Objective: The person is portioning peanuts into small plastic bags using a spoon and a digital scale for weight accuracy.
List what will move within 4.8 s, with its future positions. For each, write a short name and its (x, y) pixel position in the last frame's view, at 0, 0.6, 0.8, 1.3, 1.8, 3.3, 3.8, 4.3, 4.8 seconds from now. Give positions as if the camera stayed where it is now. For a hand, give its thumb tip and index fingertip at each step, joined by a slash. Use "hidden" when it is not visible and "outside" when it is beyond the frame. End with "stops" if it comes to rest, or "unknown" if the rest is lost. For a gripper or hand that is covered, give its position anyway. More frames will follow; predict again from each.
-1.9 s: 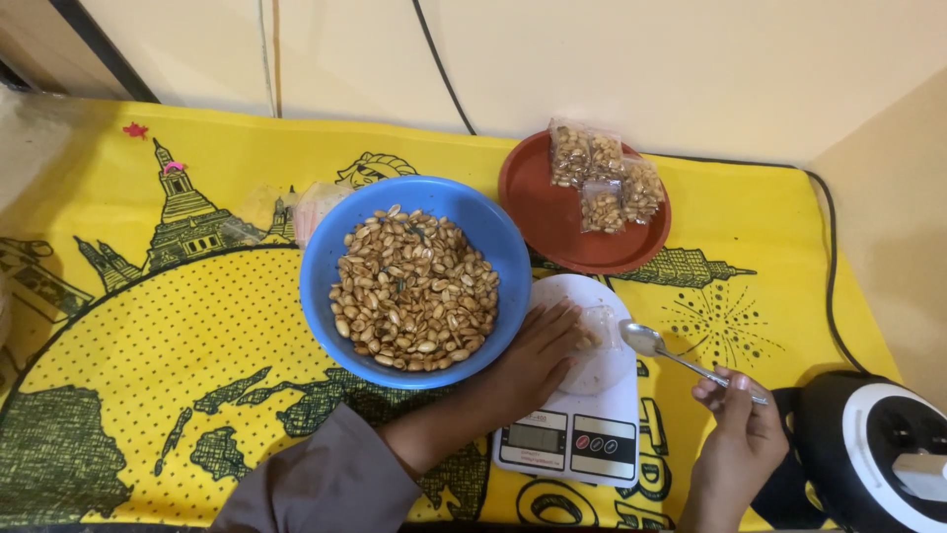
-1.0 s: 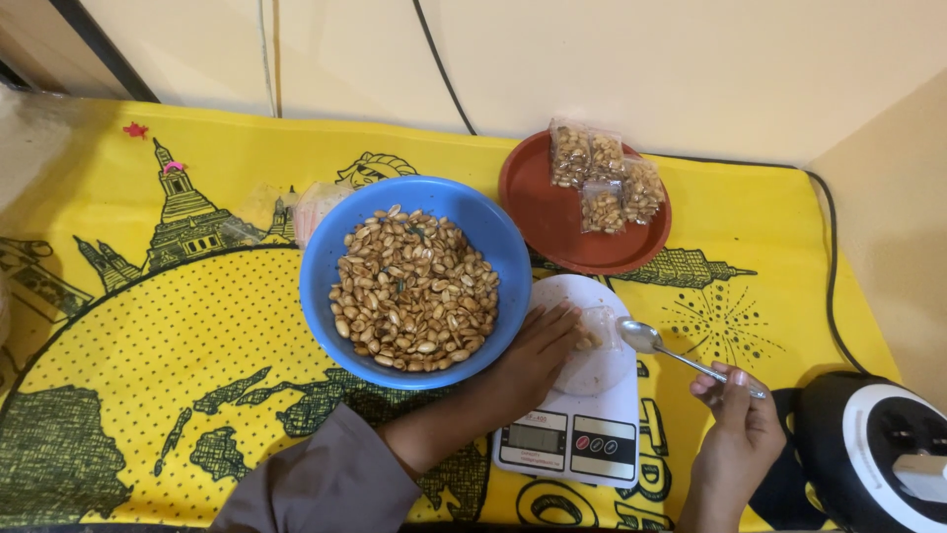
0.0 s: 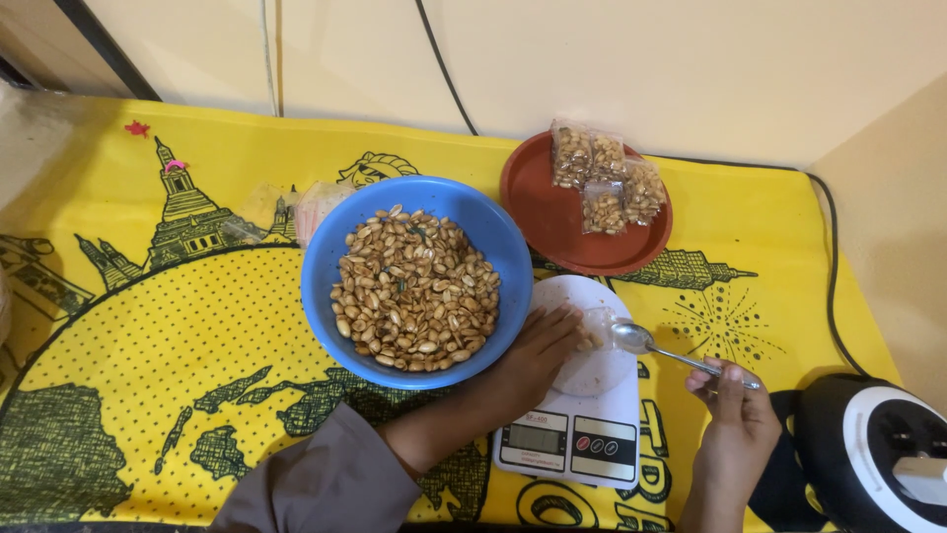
metal spoon: (682, 357) (656, 362) (663, 363) (699, 373) (718, 380) (440, 368) (439, 365) (442, 373) (442, 373)
small plastic bag of peanuts: (589, 335) (589, 339) (588, 339) (591, 338) (593, 339) (590, 337) (589, 338) (588, 341) (600, 358)
left hand: (563, 356)/(585, 334) (552, 360)/(586, 337) (553, 357)/(586, 335) (565, 357)/(586, 332) (568, 356)/(586, 328) (569, 357)/(584, 331) (571, 357)/(582, 331) (572, 357)/(583, 337) (579, 369)/(588, 349)
right hand: (734, 370)/(713, 361) (706, 363)/(681, 359) (713, 369)/(690, 364) (753, 387)/(731, 383) (784, 398)/(755, 395) (464, 427)/(448, 391) (449, 411)/(441, 379) (582, 368)/(608, 332) (622, 370)/(623, 368)

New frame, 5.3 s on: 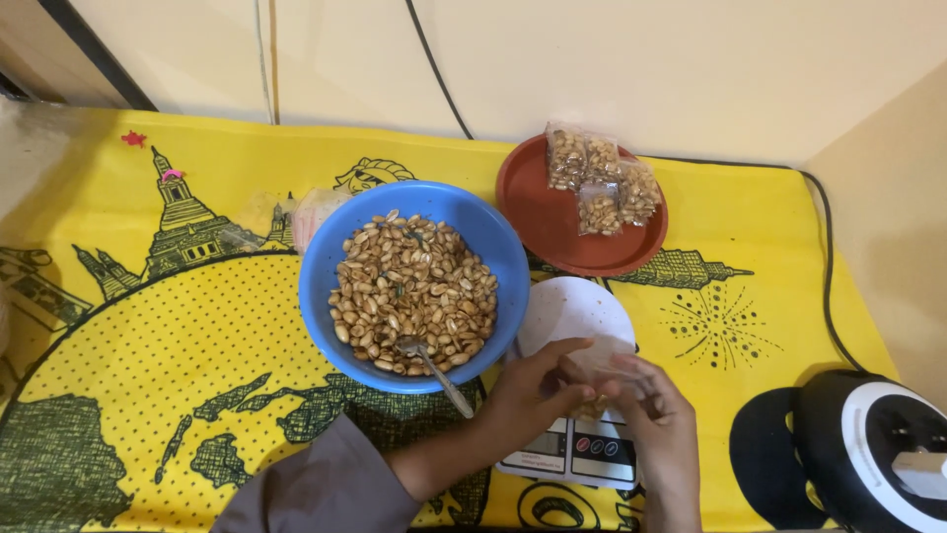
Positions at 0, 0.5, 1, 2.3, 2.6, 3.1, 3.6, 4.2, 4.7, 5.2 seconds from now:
small plastic bag of peanuts: (596, 379) (595, 396) (591, 403) (594, 402) (595, 405) (591, 404) (593, 399) (595, 401) (601, 407) (604, 396)
left hand: (589, 392)/(591, 341) (590, 394)/(592, 353) (590, 393)/(584, 353) (580, 385)/(574, 344) (586, 392)/(579, 348) (586, 393)/(572, 356) (583, 396)/(578, 358) (585, 398)/(571, 372) (587, 398)/(571, 370) (594, 402)/(574, 348)
right hand: (611, 389)/(613, 358) (600, 400)/(598, 389) (598, 403)/(598, 388) (615, 392)/(605, 383) (606, 395)/(594, 387) (591, 395)/(588, 388) (595, 395)/(596, 389) (605, 396)/(601, 396) (626, 399)/(623, 405) (595, 428)/(595, 400)

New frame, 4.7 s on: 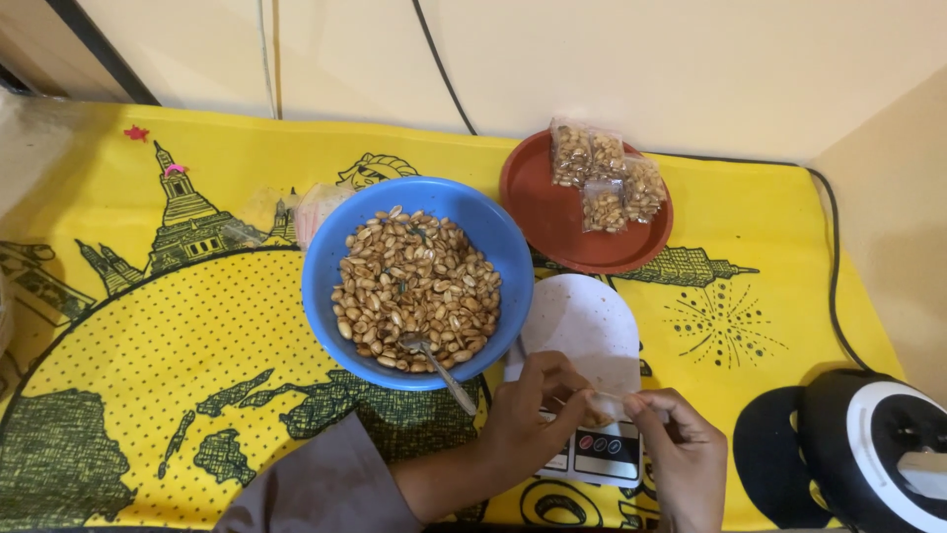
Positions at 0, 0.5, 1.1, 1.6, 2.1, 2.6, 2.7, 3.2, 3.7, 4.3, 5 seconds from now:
small plastic bag of peanuts: (604, 407) (606, 396) (611, 389) (612, 387) (613, 386) (606, 380) stops
left hand: (589, 398)/(574, 369) (596, 402)/(577, 347) (603, 417)/(601, 359) (601, 402)/(593, 361) (603, 416)/(597, 354) (599, 406)/(591, 355) (602, 407)/(591, 355) (596, 399)/(593, 361) (593, 391)/(587, 359) (606, 410)/(589, 352) (603, 415)/(594, 367)
right hand: (629, 399)/(626, 405) (597, 427)/(598, 400) (607, 415)/(620, 390) (614, 418)/(632, 372) (616, 417)/(634, 372) (606, 424)/(630, 367) (609, 419)/(631, 370) (616, 420)/(624, 387) (610, 421)/(614, 387) (614, 411)/(619, 385) (609, 404)/(616, 369)

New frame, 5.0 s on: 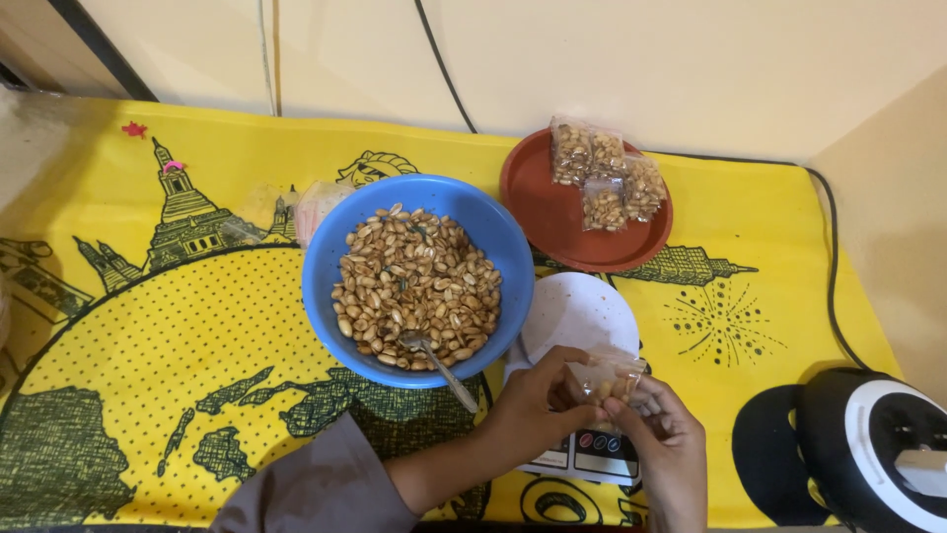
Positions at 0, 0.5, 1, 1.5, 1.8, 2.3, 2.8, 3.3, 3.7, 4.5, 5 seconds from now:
small plastic bag of peanuts: (607, 382) (610, 384) (609, 385) (603, 394) (601, 402) (601, 405) (600, 408) (599, 397) (594, 394) (602, 389) (658, 253)
left hand: (604, 413)/(595, 366) (600, 406)/(595, 362) (600, 409)/(596, 366) (598, 404)/(592, 370) (600, 404)/(597, 378) (600, 403)/(599, 386) (599, 404)/(596, 383) (599, 398)/(587, 373) (595, 399)/(585, 370) (593, 386)/(591, 360) (590, 390)/(599, 381)
right hand: (609, 402)/(617, 368) (613, 407)/(619, 374) (620, 401)/(622, 379) (609, 403)/(611, 387) (630, 392)/(622, 377) (622, 395)/(622, 377) (613, 404)/(624, 369) (614, 405)/(619, 375) (613, 404)/(617, 372) (620, 416)/(613, 380) (670, 272)/(685, 257)

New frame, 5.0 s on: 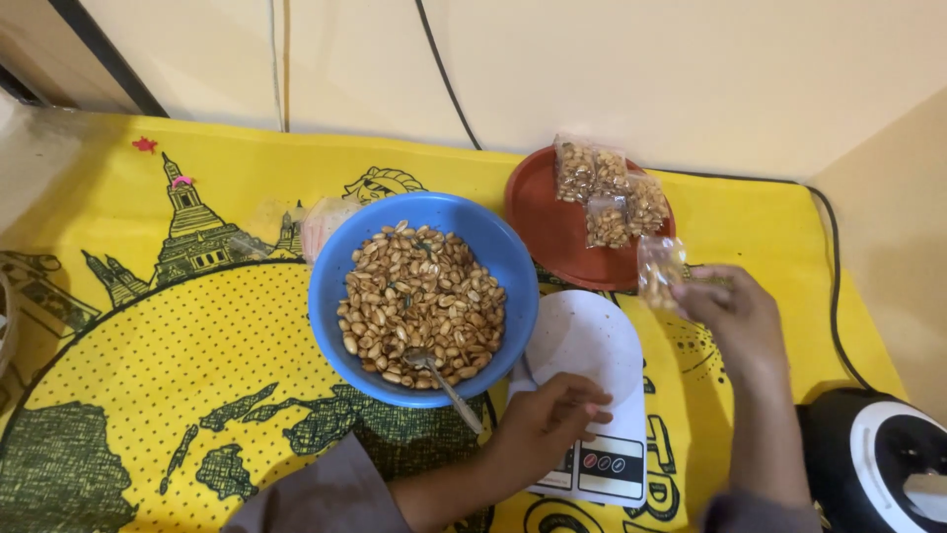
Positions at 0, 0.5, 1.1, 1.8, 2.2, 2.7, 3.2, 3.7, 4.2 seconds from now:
metal spoon: (447, 388) (447, 388) (447, 388) (447, 388) (447, 388) (442, 375) (501, 304) (484, 272) (498, 275)
small plastic bag of peanuts: (661, 272) (645, 209) (648, 200) stops
left hand: (594, 408)/(602, 399) (590, 402)/(597, 401) (592, 399)/(599, 400) (610, 442)/(603, 443) (568, 506)/(605, 500) (279, 214)/(274, 209) (332, 208)/(311, 201) (318, 200)/(315, 195) (319, 174)/(319, 173)
right hand: (673, 290)/(688, 275) (631, 224)/(625, 217) (638, 228)/(632, 214) (641, 221)/(642, 227) (571, 329)/(557, 306) (472, 407)/(456, 400) (542, 341)/(527, 318) (523, 300)/(503, 277) (524, 265)/(512, 263)

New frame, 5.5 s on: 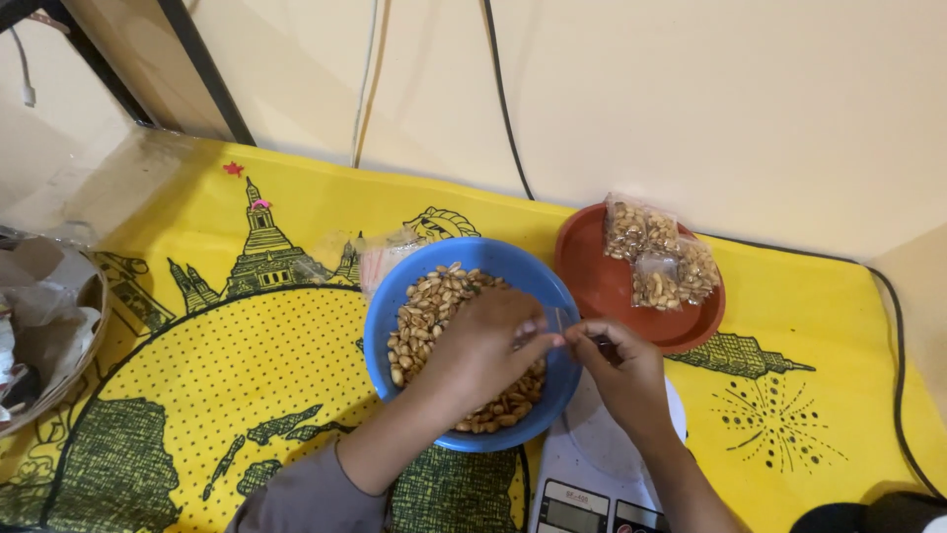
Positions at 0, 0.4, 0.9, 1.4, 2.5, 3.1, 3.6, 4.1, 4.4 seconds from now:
left hand: (559, 340)/(541, 341) (555, 328)/(556, 349) (555, 336)/(555, 341) (560, 337)/(544, 356) (554, 344)/(544, 355) (554, 347)/(545, 357) (551, 339)/(539, 352) (547, 342)/(557, 317) (554, 338)/(568, 317)
right hand: (572, 338)/(562, 338) (557, 347)/(553, 344) (562, 346)/(560, 331) (567, 342)/(565, 339) (565, 347)/(569, 348) stops

